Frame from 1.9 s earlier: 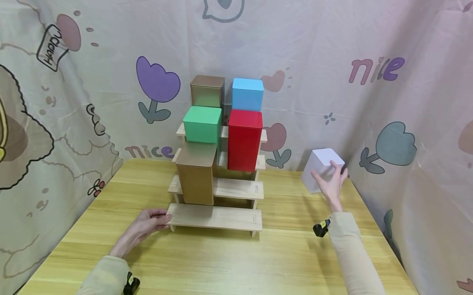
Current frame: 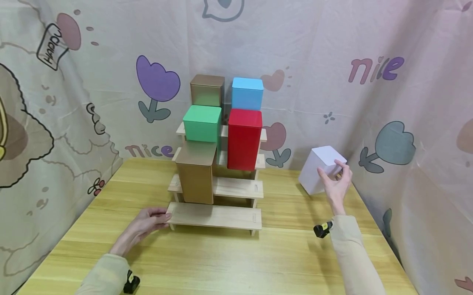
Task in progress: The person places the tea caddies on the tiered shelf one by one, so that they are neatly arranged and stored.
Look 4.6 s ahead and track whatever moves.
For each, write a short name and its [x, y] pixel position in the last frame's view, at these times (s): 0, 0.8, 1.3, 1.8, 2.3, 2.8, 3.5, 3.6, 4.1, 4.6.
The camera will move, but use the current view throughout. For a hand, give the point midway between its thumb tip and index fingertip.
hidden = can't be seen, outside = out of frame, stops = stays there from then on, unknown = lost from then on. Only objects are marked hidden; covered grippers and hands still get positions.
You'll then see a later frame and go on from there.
white tea caddy: [321, 170] [319, 166] [313, 164] [304, 164] [285, 169] [268, 174] [253, 176] [252, 176] [246, 177] [244, 176]
right hand: [326, 166] [326, 161] [323, 160] [316, 160] [297, 166] [279, 170] [262, 170] [260, 170] [253, 170] [251, 169]

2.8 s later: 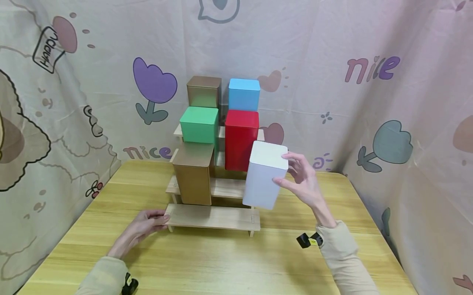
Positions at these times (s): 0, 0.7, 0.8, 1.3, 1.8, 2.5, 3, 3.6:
white tea caddy: [265, 175] [251, 176] [249, 176] [244, 177] [242, 176] stops
right hand: [276, 170] [259, 170] [257, 170] [251, 171] [249, 170] stops

